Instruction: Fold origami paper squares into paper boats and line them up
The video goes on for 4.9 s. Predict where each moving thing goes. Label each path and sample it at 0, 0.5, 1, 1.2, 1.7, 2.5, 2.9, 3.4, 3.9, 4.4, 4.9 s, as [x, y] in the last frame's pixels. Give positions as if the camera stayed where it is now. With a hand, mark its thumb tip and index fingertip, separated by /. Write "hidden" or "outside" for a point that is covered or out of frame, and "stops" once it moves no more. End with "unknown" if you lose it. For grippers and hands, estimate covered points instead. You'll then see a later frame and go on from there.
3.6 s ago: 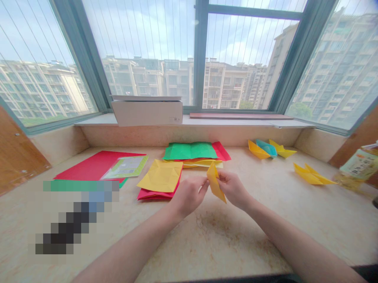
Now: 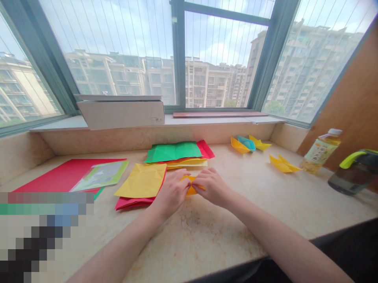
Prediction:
yellow paper boat: [191, 186] [191, 187] [190, 187] [190, 186] [190, 185] [189, 183] [197, 173] [221, 164] [223, 164] [224, 165] [251, 155]
left hand: [188, 184]/[191, 187] [189, 184]/[191, 187] [188, 184]/[189, 186] [186, 184]/[188, 187] [186, 183]/[187, 186] [187, 182]/[189, 184] [187, 181]/[192, 173] [193, 189]/[195, 192] stops
right hand: [193, 186]/[194, 190] [194, 185]/[196, 190] [193, 185]/[194, 188] [194, 184]/[194, 185] [196, 183]/[195, 184] [197, 182]/[196, 184] [206, 173]/[205, 176] [227, 164]/[225, 163] [232, 167]/[226, 168] [230, 167]/[225, 168] [256, 163]/[254, 162]

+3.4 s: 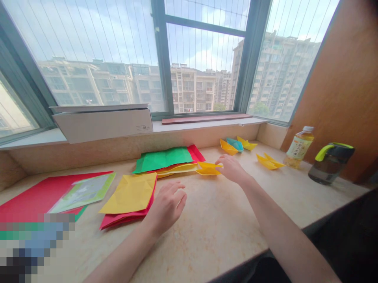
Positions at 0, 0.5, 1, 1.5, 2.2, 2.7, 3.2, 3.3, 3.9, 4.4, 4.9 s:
yellow paper boat: [209, 169] [210, 169] [212, 170] [237, 157] [245, 161] [250, 164] stops
yellow origami paper square: [131, 193] [131, 193] [131, 193] [131, 193] [131, 193] [131, 193] [131, 193] [131, 193] [126, 201] [127, 201] [146, 184]
left hand: [184, 197]/[187, 199] [183, 196]/[185, 198] [183, 196]/[185, 199] [184, 197]/[186, 199] [185, 197]/[186, 198] [184, 196]/[185, 197] [160, 183]/[159, 183] [153, 184]/[149, 186] [156, 192]/[147, 195] [153, 190]/[147, 196] [157, 186]/[157, 191]
right hand: [217, 167]/[216, 167] [222, 169]/[217, 172] [221, 170]/[216, 171] [245, 164]/[243, 163] unknown

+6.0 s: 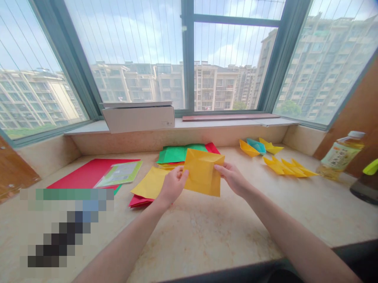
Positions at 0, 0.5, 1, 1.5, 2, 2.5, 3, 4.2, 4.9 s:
yellow origami paper square: [203, 172] [204, 173] [206, 173] [204, 174] [203, 178] [206, 183] [205, 196] [202, 183] [206, 184]
left hand: [190, 171]/[189, 168] [194, 174]/[194, 172] [196, 173]/[196, 171] [193, 170]/[194, 165] [194, 171]/[195, 164] [178, 161]/[195, 166] [198, 180]/[203, 176] [187, 166]/[194, 169] [195, 173]/[195, 177]
right hand: [215, 167]/[208, 164] [214, 167]/[209, 166] [216, 165]/[211, 163] [216, 164]/[211, 163] [214, 167]/[208, 163] [213, 171]/[208, 167] [210, 180]/[204, 176] [219, 175]/[212, 174] [223, 168]/[212, 170]

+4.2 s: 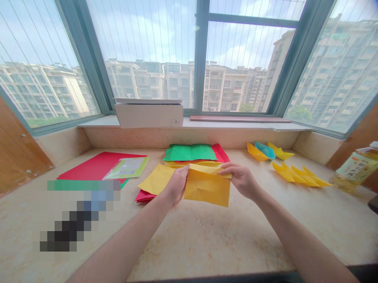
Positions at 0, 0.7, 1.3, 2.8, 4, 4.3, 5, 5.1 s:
yellow origami paper square: [208, 183] [212, 184] [211, 193] [206, 173] [211, 166] [212, 161] stops
left hand: [194, 165]/[201, 168] [202, 172]/[202, 176] [205, 173]/[206, 182] [198, 167]/[196, 162] [204, 168]/[198, 164] stops
right hand: [226, 176]/[219, 175] [231, 169]/[219, 170] [217, 182]/[215, 190] [218, 184]/[213, 174] [222, 169]/[218, 168] [224, 166]/[221, 164] stops

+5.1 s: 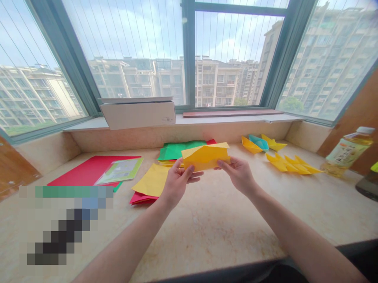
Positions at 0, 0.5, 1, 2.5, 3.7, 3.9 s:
yellow origami paper square: [206, 156] [206, 157] [207, 159] [206, 187] [201, 185] [197, 185]
left hand: [197, 165]/[190, 160] [197, 165]/[199, 163] [202, 172]/[204, 171] unknown
right hand: [219, 162]/[215, 160] [221, 158]/[225, 146] [221, 157]/[225, 149] [209, 169]/[208, 174] [202, 185]/[195, 171] [201, 189]/[193, 172]

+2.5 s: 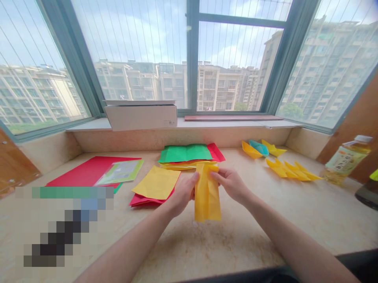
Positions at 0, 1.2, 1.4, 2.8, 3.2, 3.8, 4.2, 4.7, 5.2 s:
yellow origami paper square: [207, 191] [202, 189] [198, 189] [196, 189] [195, 182] [193, 186] [194, 186] [195, 180] [189, 184]
right hand: [210, 173]/[208, 178] [203, 189]/[196, 174] [202, 192]/[194, 175] [197, 199]/[201, 205] [199, 188]/[201, 198] [199, 191]/[196, 205] [200, 189]/[197, 206] [201, 186]/[197, 202] [197, 194]/[199, 207]

